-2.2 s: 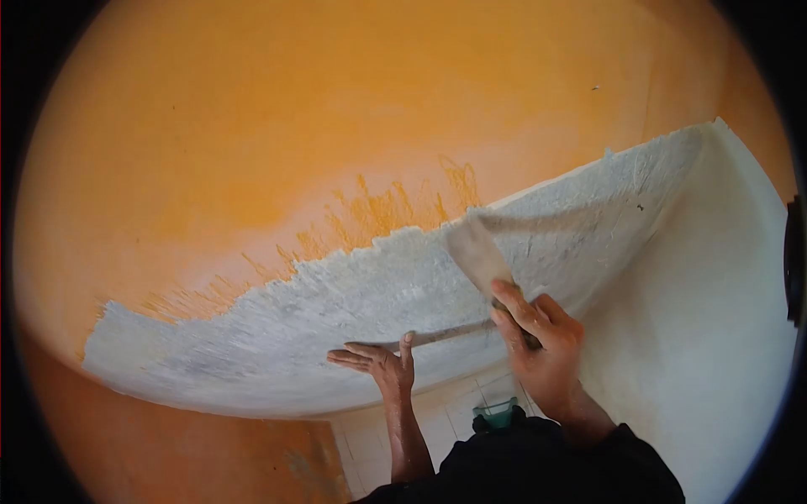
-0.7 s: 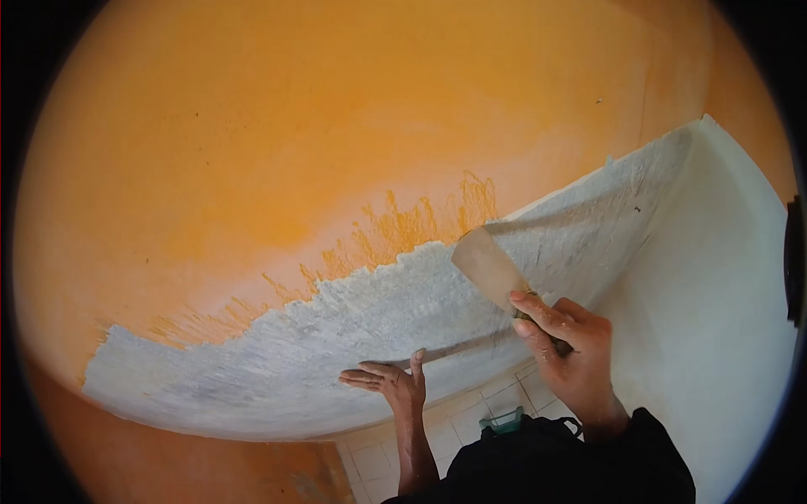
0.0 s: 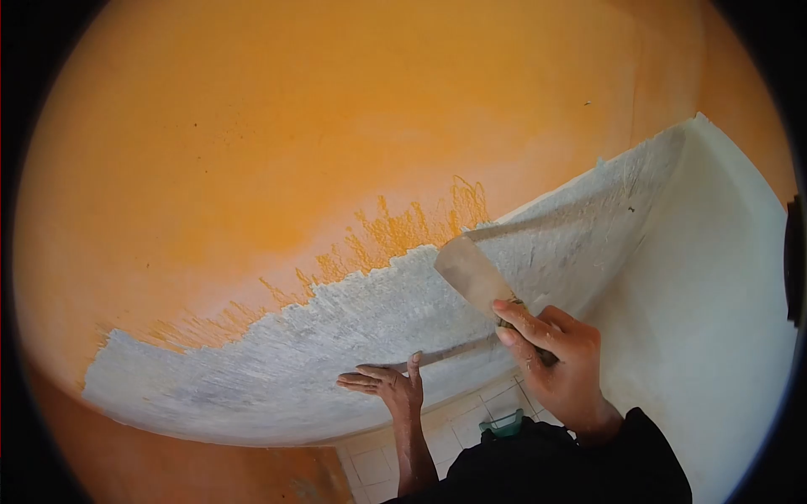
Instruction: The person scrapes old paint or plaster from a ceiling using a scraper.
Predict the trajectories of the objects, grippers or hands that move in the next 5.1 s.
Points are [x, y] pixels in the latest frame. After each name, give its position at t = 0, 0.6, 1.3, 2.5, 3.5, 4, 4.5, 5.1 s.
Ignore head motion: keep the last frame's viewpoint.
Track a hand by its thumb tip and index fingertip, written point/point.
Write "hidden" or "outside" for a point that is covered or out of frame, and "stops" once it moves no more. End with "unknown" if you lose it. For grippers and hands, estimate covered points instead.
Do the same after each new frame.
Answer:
metal scraper with green handle: [493, 299] [477, 306] [472, 308] [475, 311] [487, 305] [481, 299] stops
right hand: [505, 337]/[504, 301] [491, 339]/[489, 303] [483, 347]/[481, 313] [485, 342]/[482, 306] [492, 336]/[491, 303] [489, 329]/[489, 294] [489, 344]/[487, 308] [492, 342]/[488, 308]

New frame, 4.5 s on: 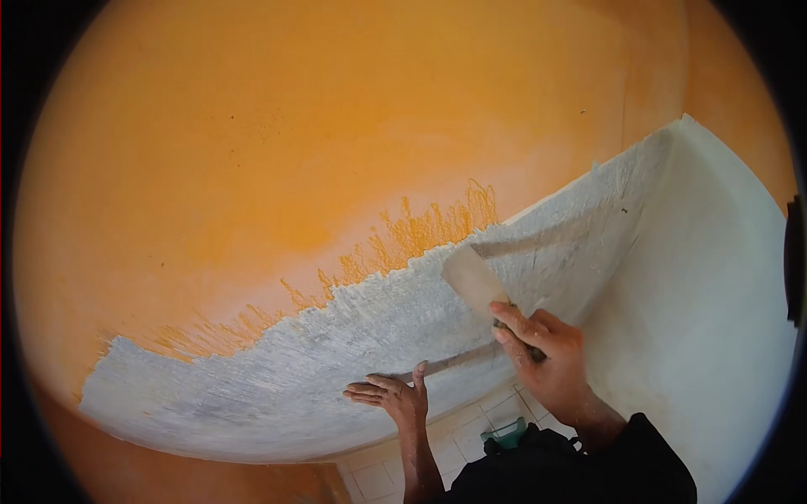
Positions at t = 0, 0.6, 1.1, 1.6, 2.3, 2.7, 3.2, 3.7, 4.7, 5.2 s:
metal scraper with green handle: [492, 301] [491, 296] [494, 293] [501, 290] [514, 294] [508, 283] [522, 285] [531, 282] [498, 310] [489, 296]
right hand: [501, 340]/[498, 304] [503, 338]/[500, 304] [503, 336]/[503, 301] [513, 328]/[513, 294] [517, 324]/[519, 293] [517, 320]/[519, 287] [530, 318]/[531, 287] [539, 312]/[540, 281] [521, 315]/[487, 350] [517, 302]/[502, 353]

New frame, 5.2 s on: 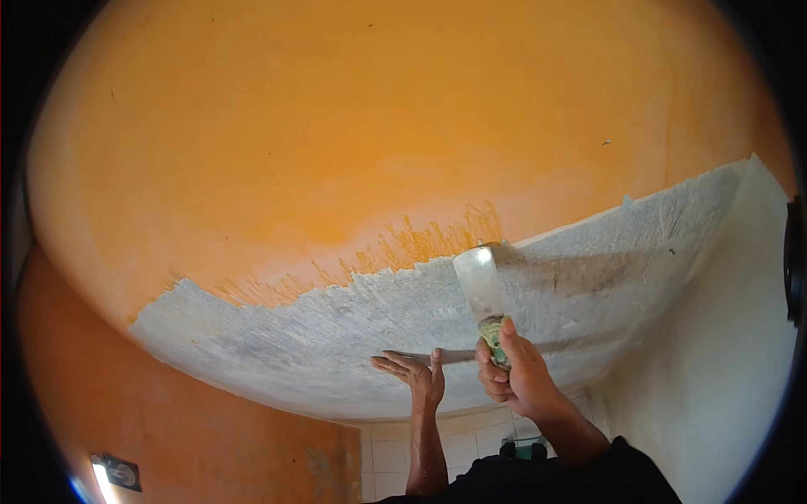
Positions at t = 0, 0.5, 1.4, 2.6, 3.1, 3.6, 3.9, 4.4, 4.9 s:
metal scraper with green handle: [488, 309] [481, 311] [483, 324] [469, 316] [456, 300] [435, 323] [435, 323] [430, 322] [417, 327]
right hand: [512, 321]/[486, 363] [509, 319]/[484, 370] [505, 326]/[481, 374] [493, 326]/[469, 375] [482, 317]/[460, 369] [461, 331]/[441, 377] [457, 331]/[437, 379] [454, 335]/[434, 381] [442, 337]/[421, 383]

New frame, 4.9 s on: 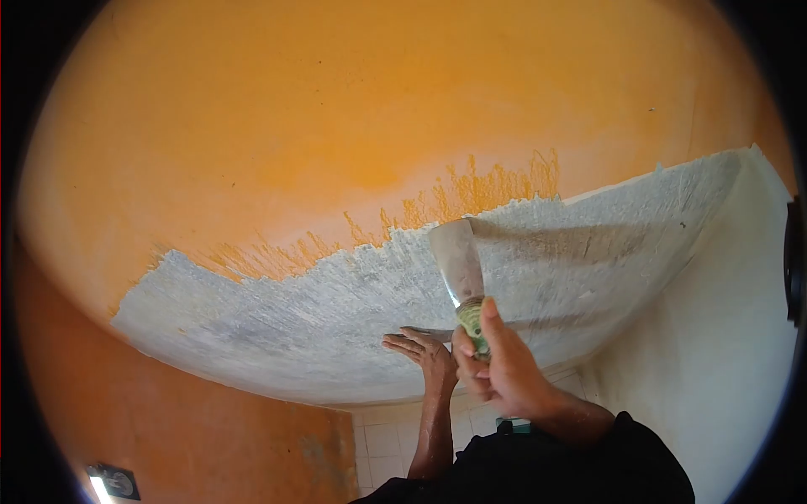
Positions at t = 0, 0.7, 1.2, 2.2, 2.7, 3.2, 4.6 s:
metal scraper with green handle: [467, 291] [468, 291] [480, 288] [476, 291] [465, 272] [578, 273] [571, 269]
left hand: [459, 334]/[398, 331] [459, 336]/[398, 331] [462, 335]/[398, 330] [460, 334]/[398, 331] [461, 337]/[399, 330] [458, 333]/[397, 333] [549, 284]/[583, 297]
right hand: [497, 300]/[472, 356] [497, 297]/[475, 351] [507, 296]/[485, 351] [499, 299]/[476, 351] [500, 284]/[477, 339] [598, 277]/[580, 329] [606, 255]/[650, 227]

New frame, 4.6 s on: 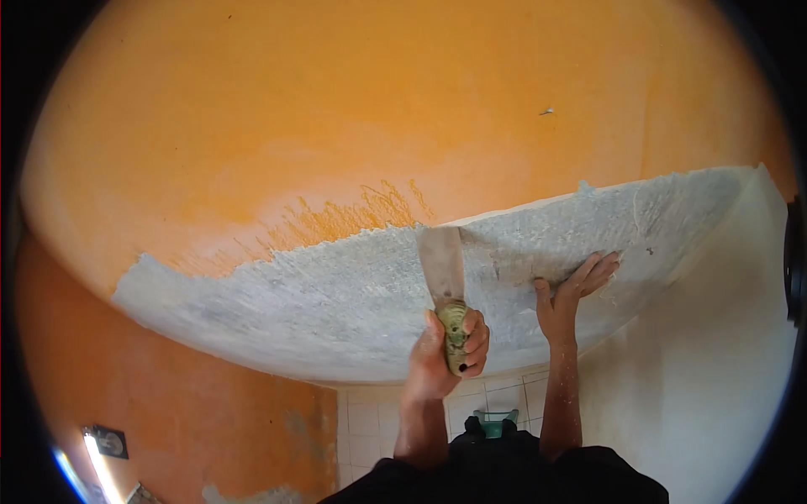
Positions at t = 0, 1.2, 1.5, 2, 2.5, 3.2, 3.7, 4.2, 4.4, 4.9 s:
metal scraper with green handle: [449, 299] [449, 307] [445, 298] [450, 305] [450, 302] [461, 306] [452, 299] [433, 276] [451, 302] [453, 313]
left hand: [416, 312]/[463, 329] [421, 317]/[461, 349] [419, 318]/[463, 346] [420, 320]/[463, 348] [421, 316]/[466, 344] [431, 318]/[473, 347] [424, 313]/[466, 344] [410, 299]/[455, 329] [422, 313]/[465, 343] [425, 317]/[466, 346]
right hand: [536, 278]/[599, 251] [539, 284]/[598, 254] [529, 290]/[597, 256] [526, 296]/[596, 260] unknown

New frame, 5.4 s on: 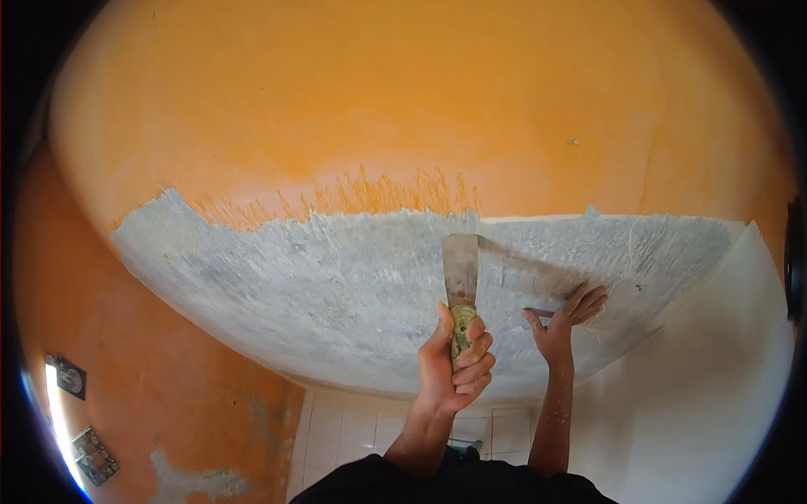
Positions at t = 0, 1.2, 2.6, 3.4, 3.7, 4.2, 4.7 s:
metal scraper with green handle: [462, 302] [449, 285] [432, 281] [425, 278] [421, 280] [408, 265] [394, 285]
left hand: [435, 300]/[468, 331] [422, 288]/[457, 319] [405, 289]/[438, 322] [396, 284]/[428, 317] [394, 291]/[421, 325] [381, 271]/[409, 305] [372, 287]/[399, 320]

